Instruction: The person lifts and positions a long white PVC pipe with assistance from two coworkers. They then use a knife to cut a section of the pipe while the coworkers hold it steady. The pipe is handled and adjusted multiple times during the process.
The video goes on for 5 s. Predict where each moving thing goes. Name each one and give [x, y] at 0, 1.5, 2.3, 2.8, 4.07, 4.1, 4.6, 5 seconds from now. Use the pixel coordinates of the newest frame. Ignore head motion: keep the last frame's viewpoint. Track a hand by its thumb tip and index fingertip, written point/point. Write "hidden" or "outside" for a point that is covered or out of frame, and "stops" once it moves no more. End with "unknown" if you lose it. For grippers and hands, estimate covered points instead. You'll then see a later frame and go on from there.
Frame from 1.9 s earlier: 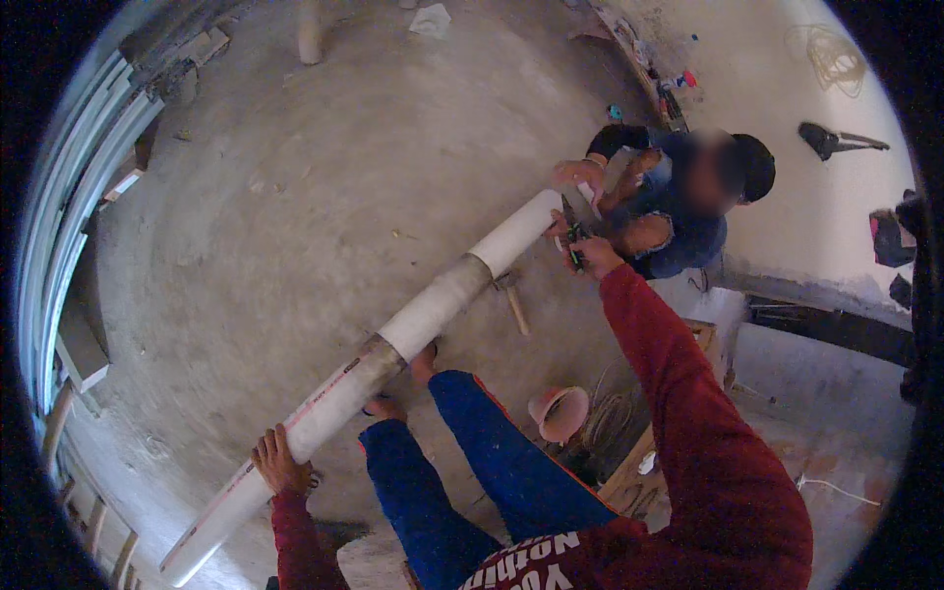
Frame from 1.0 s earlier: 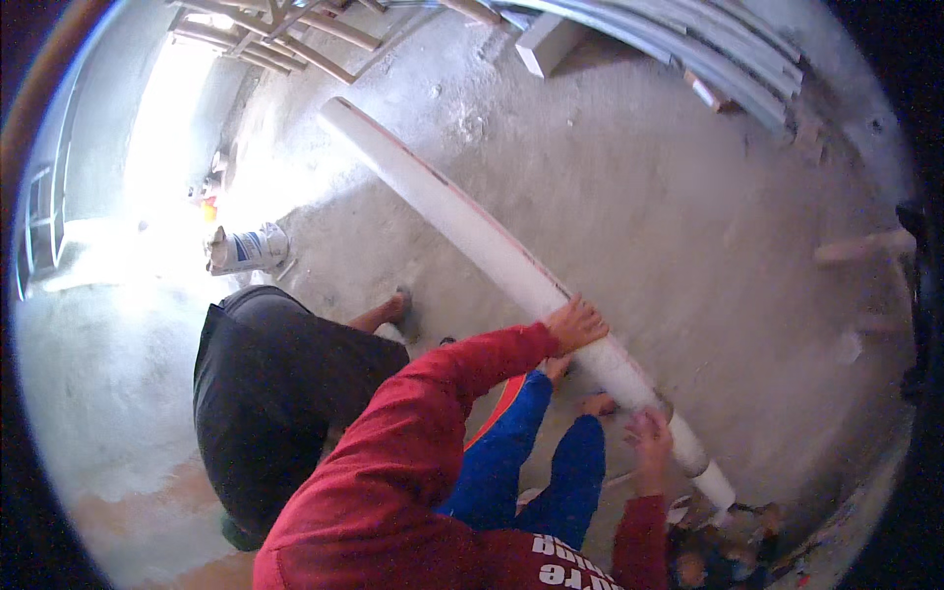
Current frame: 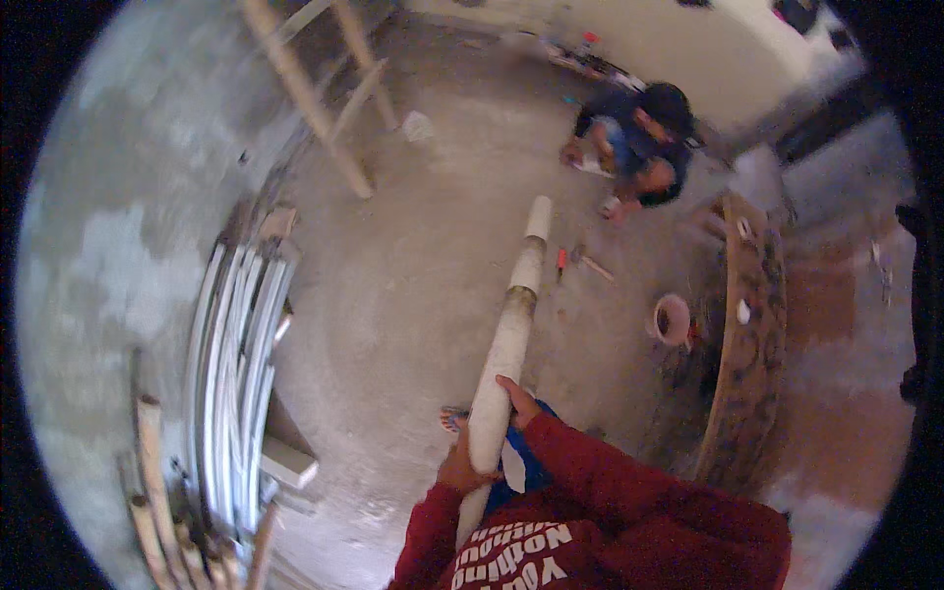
long white PVC pipe: [494, 398] [442, 468] [437, 493] [430, 501] [391, 559] [392, 573] outside outside
left hand: [498, 475]/[463, 427] [451, 450]/[459, 457] [434, 475]/[438, 475] [427, 492]/[431, 486] outside/[178, 571] outside/[165, 579] unknown
right hand: [499, 380]/[488, 385] [495, 485]/[484, 482] [419, 529]/[421, 507] [407, 535]/[410, 517] [339, 586]/[302, 558] outside/[307, 568] outside outside

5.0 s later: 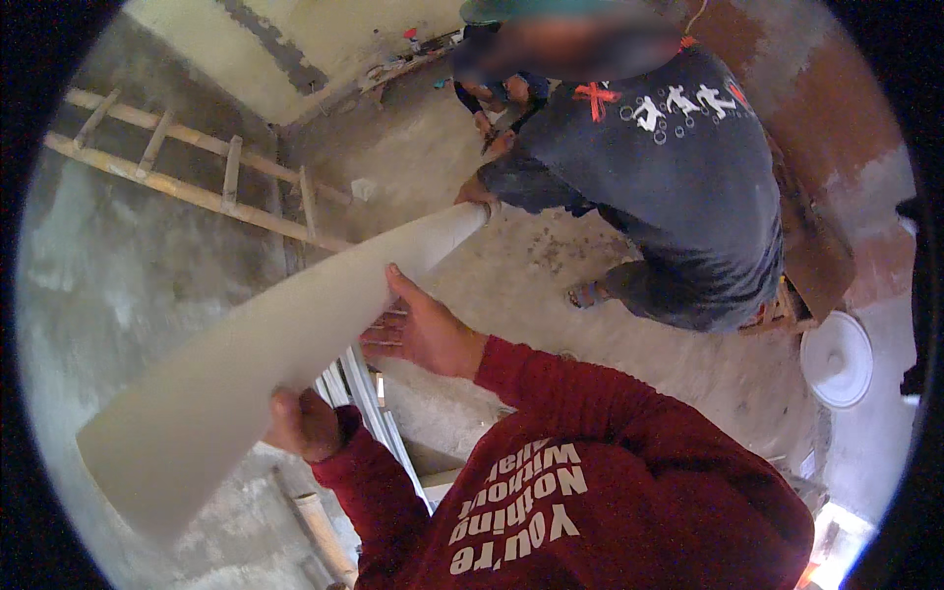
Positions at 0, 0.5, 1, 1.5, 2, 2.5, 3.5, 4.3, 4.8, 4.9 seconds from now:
long white PVC pipe: [398, 255] [409, 334] [432, 351] [375, 312] [366, 255] [375, 260] [243, 379] [243, 364] [270, 395] [273, 398]
left hand: [269, 398]/[229, 365] [337, 481]/[286, 460] [405, 569]/[345, 562] [442, 509]/[417, 500] [330, 372]/[312, 355] [114, 277]/[96, 253] [118, 273]/[109, 200] [140, 223]/[138, 156] [168, 220]/[128, 169] [171, 212]/[125, 172]
right hand: [394, 268]/[361, 300] [439, 291]/[417, 304] [429, 374]/[434, 369] [376, 406]/[384, 383] [391, 339]/[400, 294] [417, 330]/[424, 286] [555, 424]/[560, 416] [94, 239]/[138, 97] [90, 246]/[110, 167] [93, 244]/[116, 168]

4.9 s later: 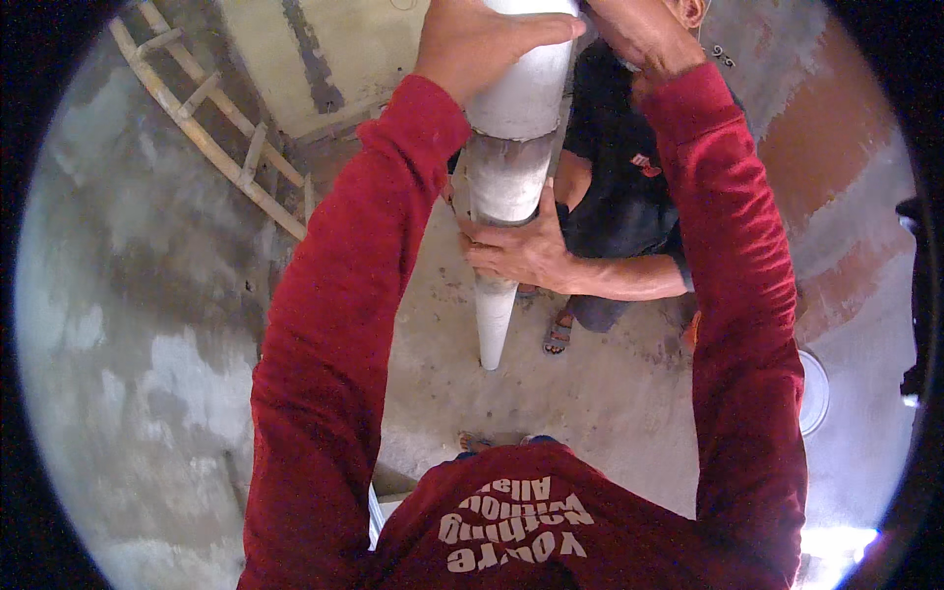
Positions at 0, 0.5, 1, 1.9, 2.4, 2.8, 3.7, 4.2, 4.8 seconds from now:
long white PVC pipe: [496, 291] [506, 311] [480, 312] [477, 309] [501, 275] [492, 292] [470, 320] [448, 316] [436, 311]
left hand: [572, 19]/outside [501, 20]/outside [671, 218]/[674, 188] [762, 391]/[770, 372] [718, 465]/[733, 450] [439, 416]/[434, 407] [410, 446]/[407, 438] [388, 446]/[386, 440] [382, 469]/[381, 465]
right hand: outside outside outside [488, 34]/[451, 28] [547, 52]/[515, 46] [488, 77]/[496, 32] [466, 84]/[473, 30] [426, 99]/[463, 41] [445, 75]/[450, 61]

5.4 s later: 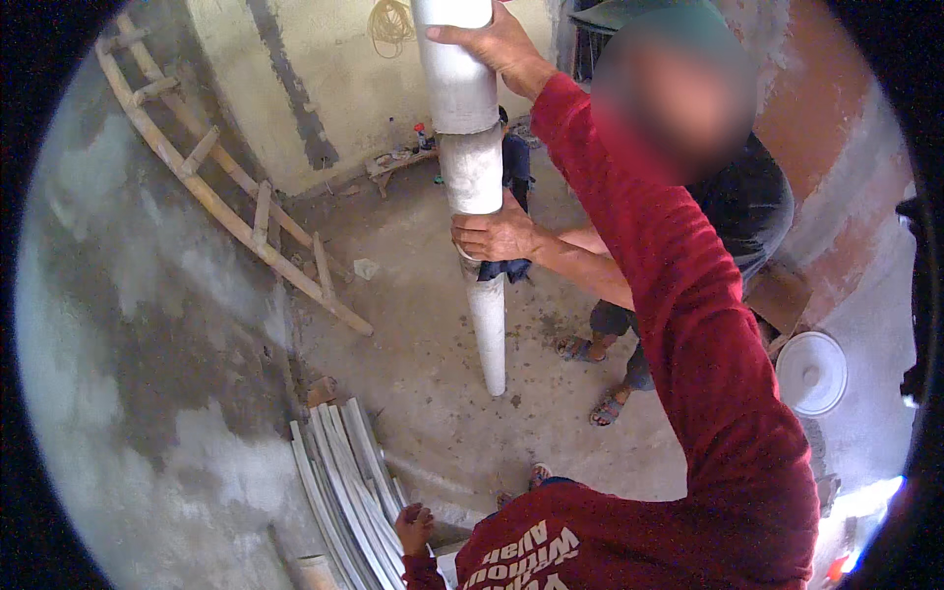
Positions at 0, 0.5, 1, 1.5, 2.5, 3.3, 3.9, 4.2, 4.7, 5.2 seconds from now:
long white PVC pipe: [485, 294] [459, 265] [419, 249] [412, 256] [480, 260] [464, 242] [457, 263] [430, 252] [420, 239] [414, 238]
left hand: [426, 507]/[420, 504] [421, 474]/[418, 471] [334, 413]/[334, 408] [357, 395]/[357, 389] [384, 437]/[383, 430] [360, 437]/[358, 431] [365, 449]/[364, 443] [359, 447]/[359, 444] [346, 425]/[347, 422] [334, 425]/[336, 421]
right hand: [436, 29]/[439, 1] [424, 10]/outside [430, 7]/outside [437, 1]/outside outside outside outside outside outside outside

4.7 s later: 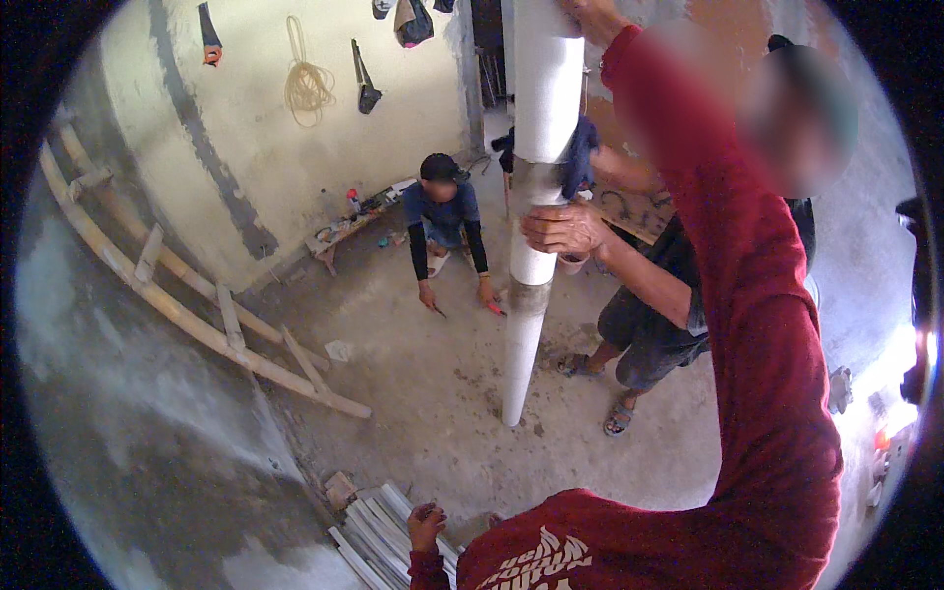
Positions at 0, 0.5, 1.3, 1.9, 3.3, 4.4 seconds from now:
long white PVC pipe: [527, 310] [518, 310] [523, 315] [532, 313] [552, 313] [580, 315]
left hand: [439, 510]/[435, 507] [425, 515]/[422, 510] [425, 521]/[419, 516] [429, 519]/[426, 515] [443, 517]/[438, 512] [466, 519]/[461, 515]

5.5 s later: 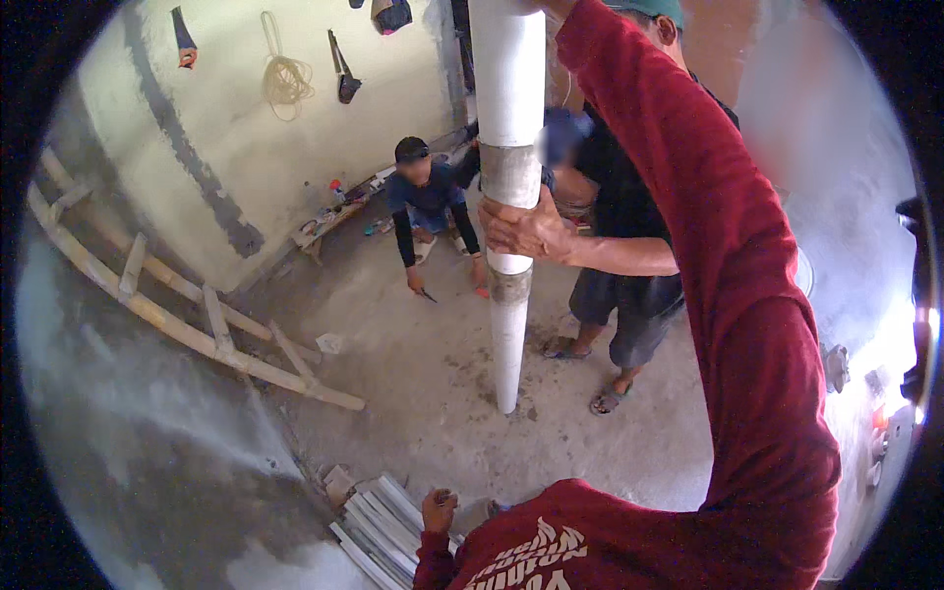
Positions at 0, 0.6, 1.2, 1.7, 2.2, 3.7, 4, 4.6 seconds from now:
long white PVC pipe: [509, 296] [518, 232] [529, 280] [544, 279] [555, 278] hidden [595, 253] hidden
left hand: [451, 497]/[447, 494] [730, 356]/[744, 310] [837, 381]/[841, 356] [536, 461]/[535, 454] [498, 453]/[495, 449] [496, 315]/[497, 311] [496, 323]/[498, 319] [417, 274]/[421, 269]

